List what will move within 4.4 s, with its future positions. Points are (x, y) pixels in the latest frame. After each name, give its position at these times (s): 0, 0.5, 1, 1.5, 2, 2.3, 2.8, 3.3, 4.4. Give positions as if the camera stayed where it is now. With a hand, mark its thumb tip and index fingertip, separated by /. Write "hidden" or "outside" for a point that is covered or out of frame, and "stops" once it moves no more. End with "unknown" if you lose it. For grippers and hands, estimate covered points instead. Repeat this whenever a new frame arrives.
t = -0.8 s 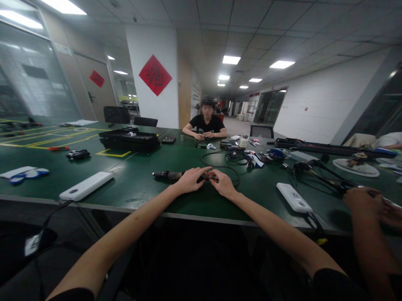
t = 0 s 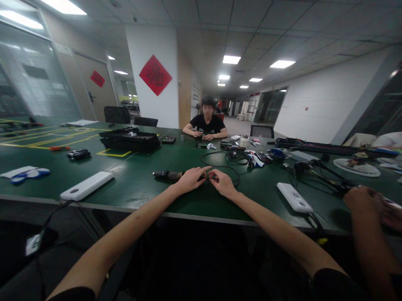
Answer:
left hand: (205, 179)/(211, 167) (205, 180)/(212, 167) (205, 181)/(212, 166) (205, 179)/(212, 167) (206, 180)/(212, 168) (207, 179)/(207, 175) stops

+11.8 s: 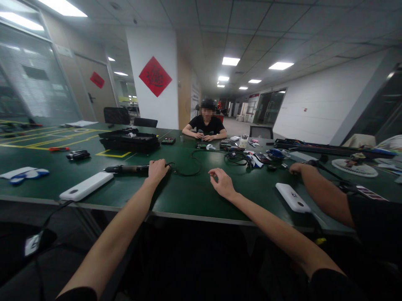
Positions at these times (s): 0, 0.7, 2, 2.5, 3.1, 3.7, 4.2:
black corded electric screwdriver: (136, 170) (175, 173) (176, 177) stops
left hand: (170, 165)/(167, 165) (201, 182)/(200, 179) (205, 183)/(204, 180) stops
right hand: (213, 177)/(209, 174) (207, 183)/(206, 183) (210, 181)/(208, 179) stops

